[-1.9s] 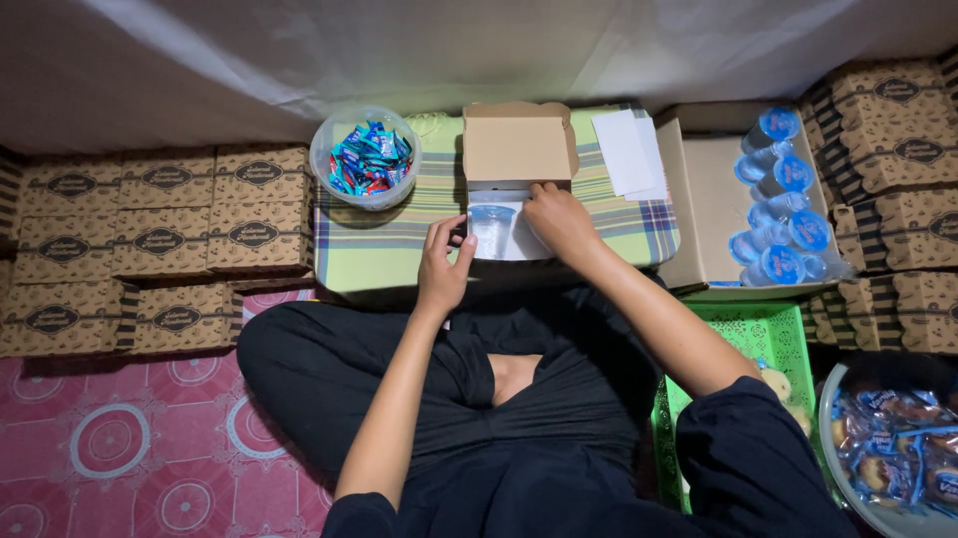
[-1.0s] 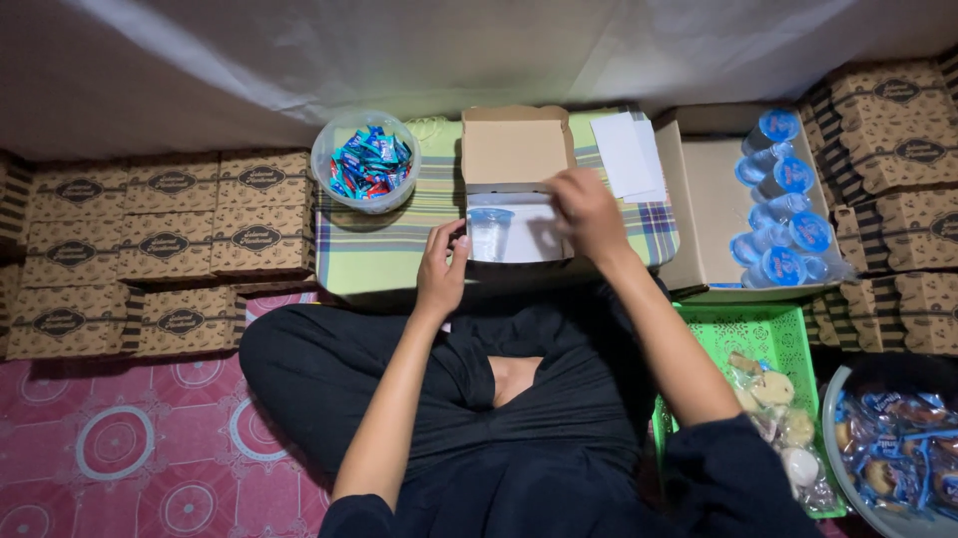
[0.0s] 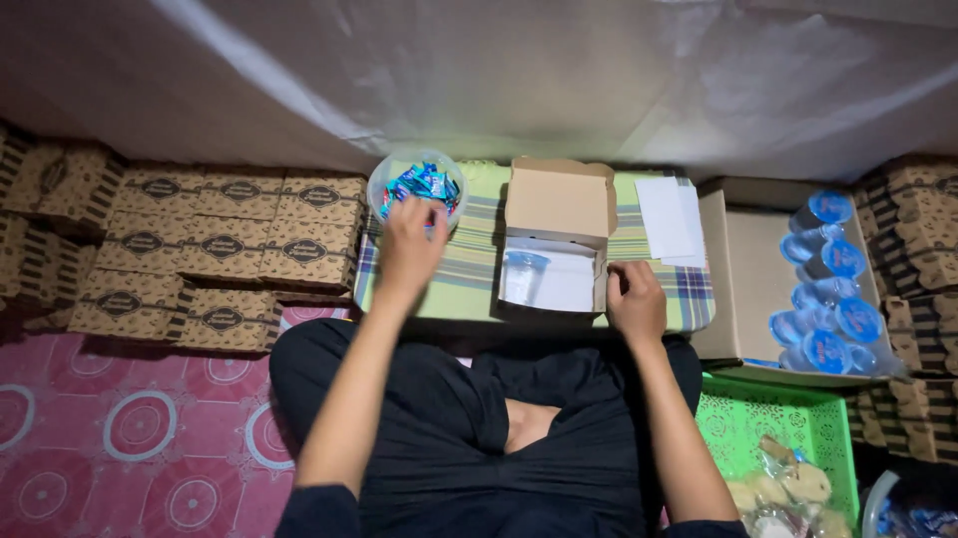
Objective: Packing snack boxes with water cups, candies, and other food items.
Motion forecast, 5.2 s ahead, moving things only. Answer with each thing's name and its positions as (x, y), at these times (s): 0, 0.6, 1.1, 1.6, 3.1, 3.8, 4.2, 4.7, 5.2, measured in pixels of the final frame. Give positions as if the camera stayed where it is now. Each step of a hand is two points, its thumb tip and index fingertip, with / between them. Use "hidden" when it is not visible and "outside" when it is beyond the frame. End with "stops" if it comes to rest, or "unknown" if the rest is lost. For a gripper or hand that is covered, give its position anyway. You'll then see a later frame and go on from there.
small blue wrapped candy: hidden hidden (453, 175) (514, 206) (529, 248) stops
left hand: (440, 215)/(442, 211) (432, 189)/(430, 173) (451, 190)/(455, 171) (501, 223)/(508, 216) (502, 246)/(510, 251) (507, 248)/(530, 233) (523, 271)/(524, 236) (521, 281)/(526, 240) (495, 272)/(490, 241)

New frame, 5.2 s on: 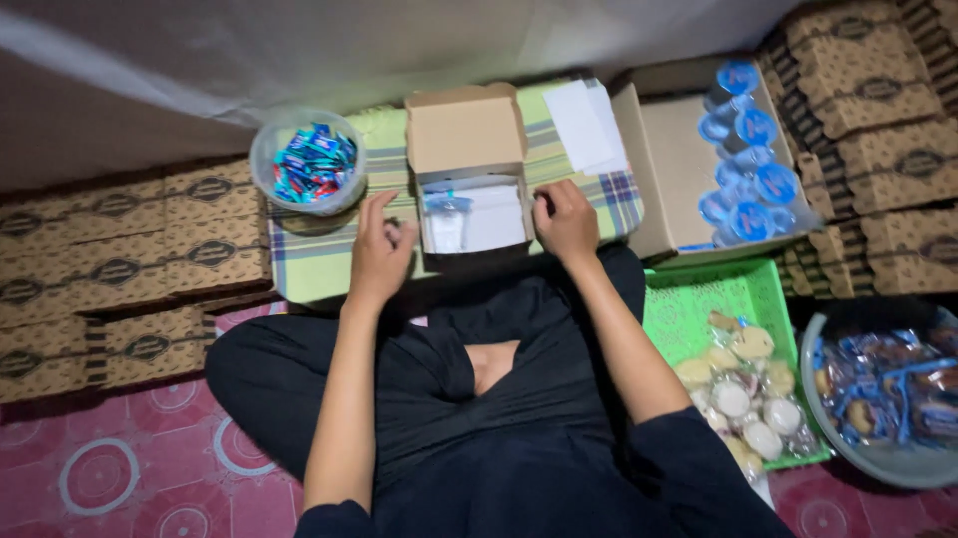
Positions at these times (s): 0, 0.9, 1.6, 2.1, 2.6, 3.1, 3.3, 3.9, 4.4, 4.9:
plastic-wrapped yellow bun with dark topping: (751, 342) (751, 342) (751, 342) (751, 342) (742, 311) (725, 297) (733, 295) (731, 296) (689, 289) (545, 292)
left hand: (413, 225)/(399, 194) (420, 252)/(414, 230) (423, 247)/(419, 228) (425, 248)/(419, 229) (422, 247)/(416, 228) (420, 247)/(416, 229) (419, 245)/(416, 228) (418, 245)/(415, 228) (419, 245)/(407, 228) (539, 329)/(508, 261)
right hand: (540, 199)/(537, 195) (608, 237)/(600, 232) (705, 362)/(770, 376) (673, 313)/(694, 304) (728, 312)/(760, 318) (741, 307)/(748, 308) (729, 305)/(753, 298) (725, 308)/(750, 301) (688, 296)/(695, 301) (532, 329)/(557, 309)

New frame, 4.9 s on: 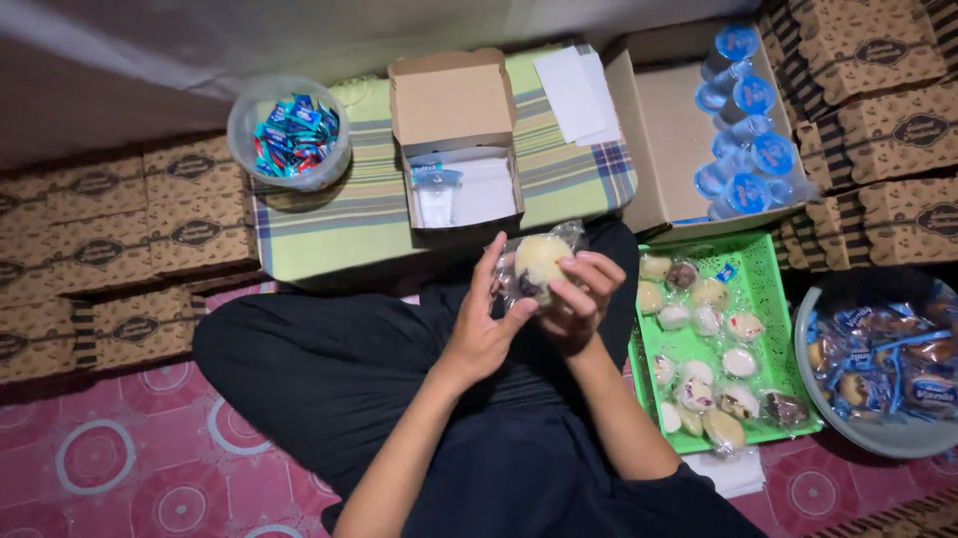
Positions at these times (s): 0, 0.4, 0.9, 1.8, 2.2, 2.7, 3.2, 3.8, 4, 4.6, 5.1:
plastic-wrapped yellow bun with dark topping: (540, 265) (498, 283) (477, 287) (510, 279) (497, 287) (464, 271) (475, 220) (482, 186) (479, 191) (478, 205) (479, 207)
left hand: (534, 303)/(500, 235) (519, 317)/(480, 242) (495, 319)/(469, 246) (510, 299)/(490, 248) (520, 322)/(475, 246) (488, 309)/(459, 238) (475, 258)/(462, 190) (471, 220)/(470, 165) (468, 222)/(464, 179) (458, 230)/(458, 188) (455, 227)/(463, 196)
right hand: (526, 303)/(552, 283) (496, 285)/(519, 243) (501, 315)/(507, 237) (573, 269)/(537, 231) (553, 246)/(513, 254) (490, 292)/(476, 237) (498, 246)/(483, 186) (504, 209)/(496, 167) (499, 212)/(496, 176) (501, 214)/(497, 192) (500, 214)/(495, 193)

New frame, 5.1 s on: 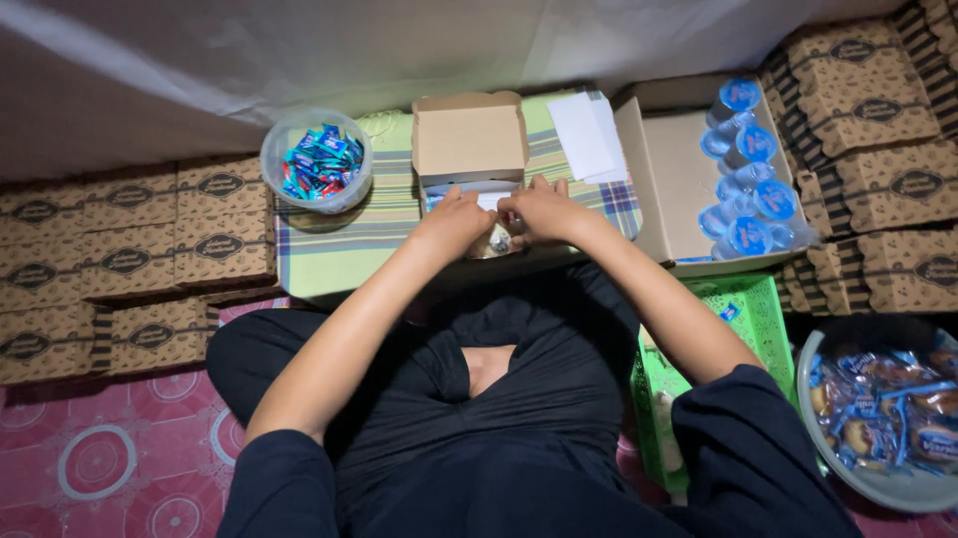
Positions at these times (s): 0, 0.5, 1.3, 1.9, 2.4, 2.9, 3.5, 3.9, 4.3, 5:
blue Susu Vanila cake packet: hidden (875, 431) (883, 427) (887, 425) (747, 341) (444, 290) (454, 300) (436, 284) (434, 288) (426, 295)
left hand: (472, 255)/(482, 225) (463, 250)/(481, 231) (446, 238)/(449, 229) (440, 242)/(444, 234) (435, 287)/(438, 269) (451, 288)/(443, 269) (444, 282)/(440, 266) (402, 264)/(417, 271) (403, 269)/(416, 278) (383, 272)/(399, 291)
right hand: (516, 244)/(512, 225) (516, 231)/(520, 229) (841, 301)/(847, 307) (850, 407)/(865, 430) (764, 352)/(758, 324) (494, 269)/(463, 276) (477, 271)/(476, 272) (495, 267)/(491, 252) (489, 277)/(492, 268) (496, 257)/(490, 254)

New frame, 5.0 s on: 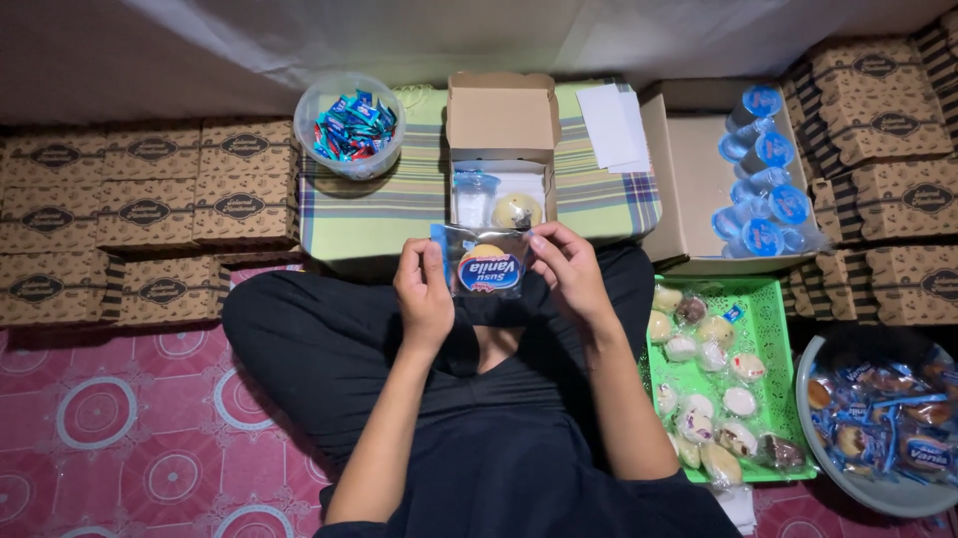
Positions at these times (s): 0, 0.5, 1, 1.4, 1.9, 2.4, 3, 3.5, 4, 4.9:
blue Susu Vanila cake packet: (485, 265) (472, 257) (471, 256) (477, 269) (471, 249) (494, 258) (500, 259) (513, 234) (528, 170) (524, 176)
left hand: (429, 242)/(443, 261) (416, 241)/(431, 249) (415, 242)/(431, 250) (489, 266)/(456, 221) (429, 239)/(425, 242) (456, 245)/(459, 237) (461, 250)/(458, 248) (475, 226)/(466, 216) (498, 163)/(493, 160) (501, 202)/(504, 166)
right hand: (535, 236)/(527, 233) (513, 255)/(509, 245) (515, 253)/(514, 246) (522, 257)/(501, 255) (539, 243)/(530, 228) (535, 247)/(535, 248) (546, 259)/(546, 263) (555, 224)/(555, 228) (563, 165)/(572, 153) (538, 204)/(531, 177)

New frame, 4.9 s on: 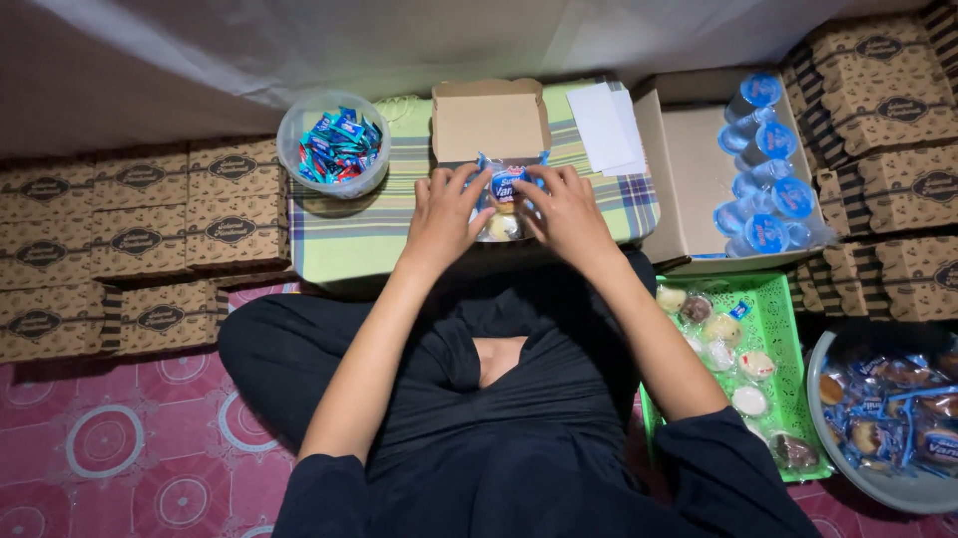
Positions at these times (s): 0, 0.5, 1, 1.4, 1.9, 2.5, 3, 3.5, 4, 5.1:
brown cardboard snack box: (493, 163) (493, 163) (493, 163) (493, 163) (493, 163) (493, 163) (493, 163) (496, 167) (496, 182) (499, 206)
left hand: (489, 211)/(489, 174) (496, 208)/(492, 182) (492, 208)/(503, 169) (491, 211)/(500, 175) (490, 211)/(499, 175) (490, 211)/(499, 175) (477, 177)/(473, 162) (443, 151)/(421, 130) (443, 168)/(430, 134) (463, 252)/(461, 210)
right hand: (527, 211)/(517, 185) (529, 208)/(522, 192) (532, 208)/(526, 191) (536, 206)/(523, 191) (533, 200)/(518, 176) (529, 205)/(519, 173) (556, 170)/(555, 162) (560, 148)/(572, 120) (557, 167)/(567, 127) (554, 243)/(551, 198)

